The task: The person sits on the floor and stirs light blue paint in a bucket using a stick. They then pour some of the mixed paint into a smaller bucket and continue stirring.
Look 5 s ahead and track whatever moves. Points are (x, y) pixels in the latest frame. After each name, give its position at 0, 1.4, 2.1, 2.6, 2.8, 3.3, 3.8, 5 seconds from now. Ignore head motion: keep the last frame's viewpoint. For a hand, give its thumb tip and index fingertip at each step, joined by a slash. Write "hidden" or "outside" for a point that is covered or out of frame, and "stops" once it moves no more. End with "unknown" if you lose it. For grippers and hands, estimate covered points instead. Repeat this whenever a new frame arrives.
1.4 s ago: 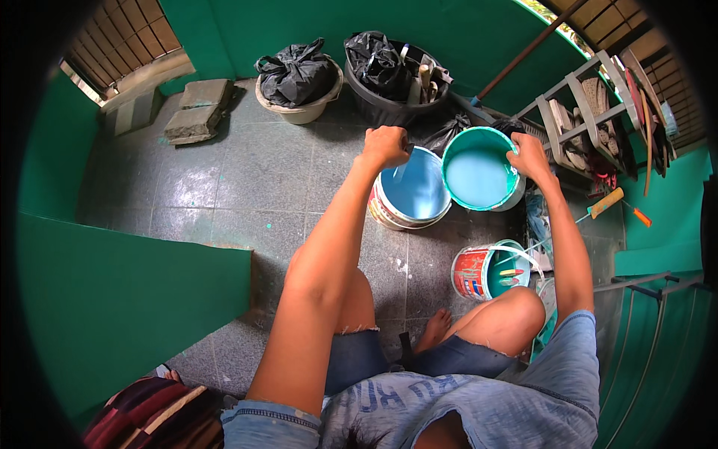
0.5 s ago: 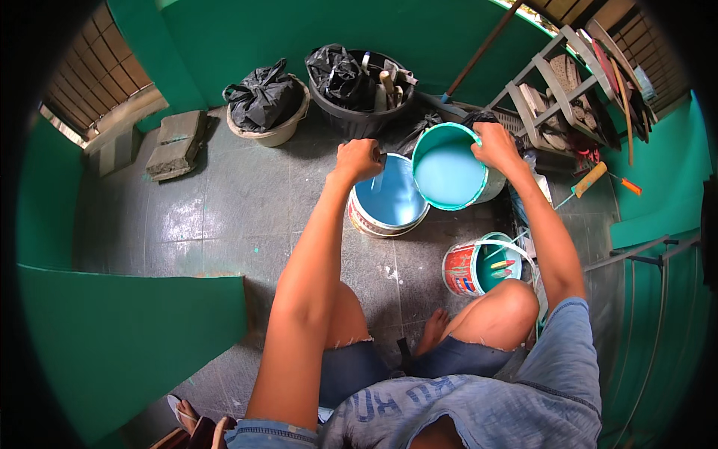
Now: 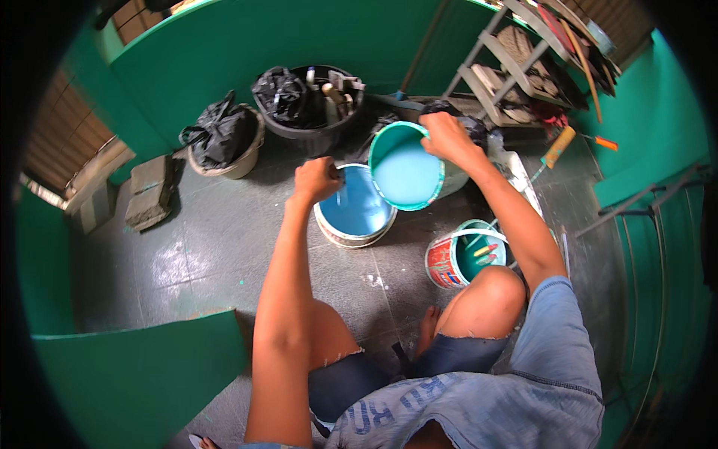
small paint bucket with green interior: (412, 166) (423, 173) (426, 187) (438, 185) stops
left hand: (337, 180)/(333, 175) (328, 182)/(320, 176) (324, 180)/(317, 173) (333, 184)/(328, 174) (339, 190)/(334, 182) (333, 199)/(331, 186) (325, 182)/(315, 167) (319, 177)/(309, 163)
right hand: (430, 138)/(429, 129) (450, 158)/(449, 155) (454, 177)/(454, 178) (360, 181)/(363, 169) (344, 195)/(350, 186) (348, 200)/(345, 196) (361, 199)/(361, 199) (366, 208)/(368, 207)

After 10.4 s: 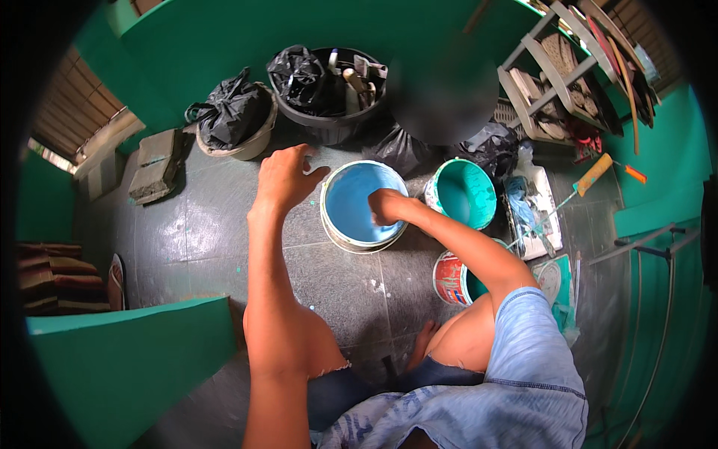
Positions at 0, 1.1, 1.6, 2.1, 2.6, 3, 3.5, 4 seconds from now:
paint stirring stick: hidden (344, 218) (343, 213) (348, 210) (356, 222) (383, 210) (354, 224) (344, 209)
right hand: (376, 211)/(377, 212) (353, 215)/(353, 216) (350, 215)/(352, 214) (351, 210)/(355, 211) (363, 221)/(367, 222) (388, 205)/(386, 204) (359, 221)/(364, 220) (351, 210)/(354, 209)

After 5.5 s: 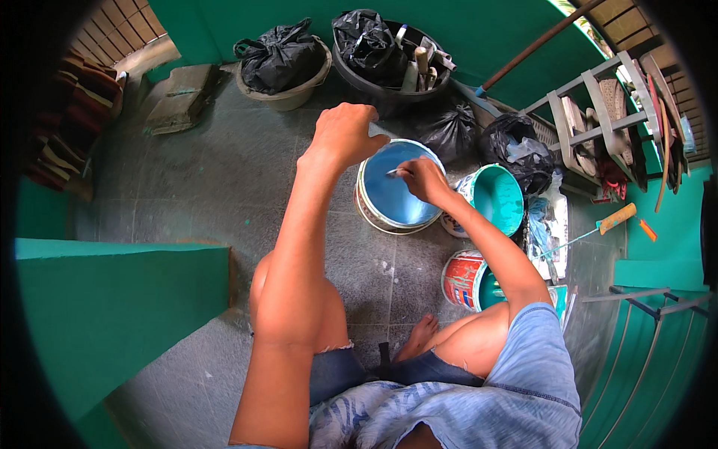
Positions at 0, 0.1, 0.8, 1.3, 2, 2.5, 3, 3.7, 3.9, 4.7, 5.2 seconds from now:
paint stirring stick: (395, 172) (408, 175) (390, 185) (396, 173) (407, 197) (397, 197) (396, 174) (402, 195) (405, 165) (393, 176) (398, 166)
right hand: (406, 175)/(403, 178) (414, 175)/(412, 176) (402, 178)/(399, 182) (407, 176)/(406, 178) (411, 187)/(413, 191) (408, 183)/(407, 188) (408, 174)/(407, 176) (406, 185)/(409, 187) (412, 168)/(414, 171) (401, 174)/(402, 178) (406, 166)/(403, 168)

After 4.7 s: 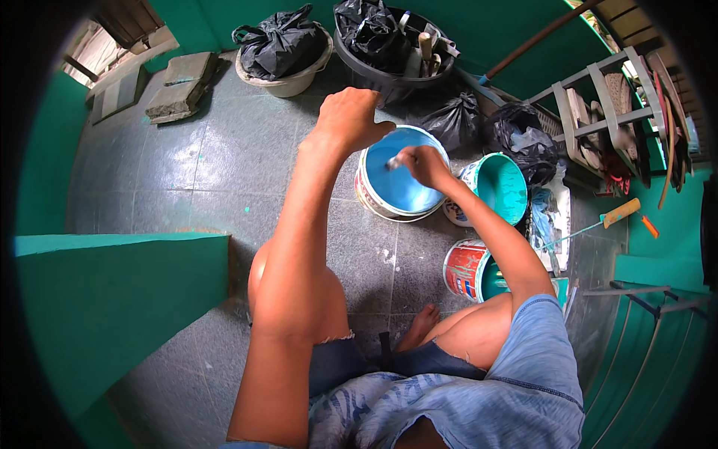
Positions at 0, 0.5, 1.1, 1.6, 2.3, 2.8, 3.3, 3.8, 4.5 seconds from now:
paint stirring stick: (394, 163) (399, 153) (408, 188) (401, 191) (410, 160) (405, 159) (399, 159) (394, 159) (412, 178)
right hand: (402, 161)/(403, 165) (407, 153)/(404, 155) (413, 178)/(414, 179) (409, 180)/(409, 183) (417, 163)/(417, 164) (415, 164)/(416, 166) (417, 166)/(417, 166) (400, 165)/(401, 165) (411, 174)/(418, 176)

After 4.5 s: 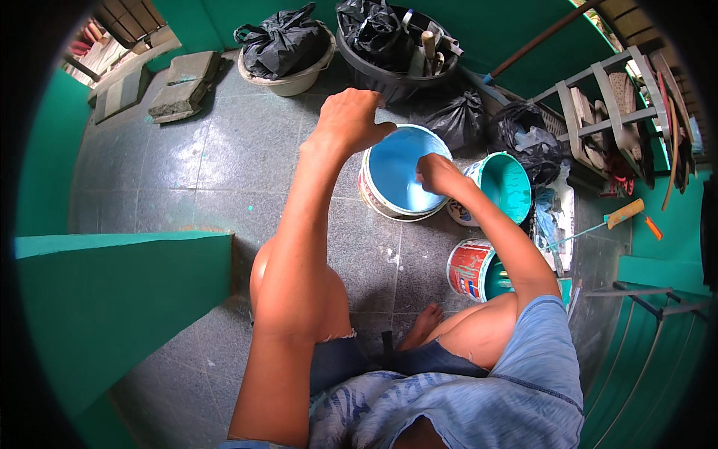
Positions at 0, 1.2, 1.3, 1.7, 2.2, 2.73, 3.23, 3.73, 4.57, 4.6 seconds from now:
paint stirring stick: (417, 177) (390, 176) (390, 162) (411, 195) (390, 164) (391, 168) (391, 166) (401, 157) (398, 160) (403, 157)
right hand: (417, 173)/(423, 175) (394, 178)/(396, 174) (397, 165)/(398, 163) (414, 193)/(419, 191) (395, 168)/(398, 167) (398, 171)/(400, 171) (398, 167)/(400, 168) (406, 161)/(406, 162) stops

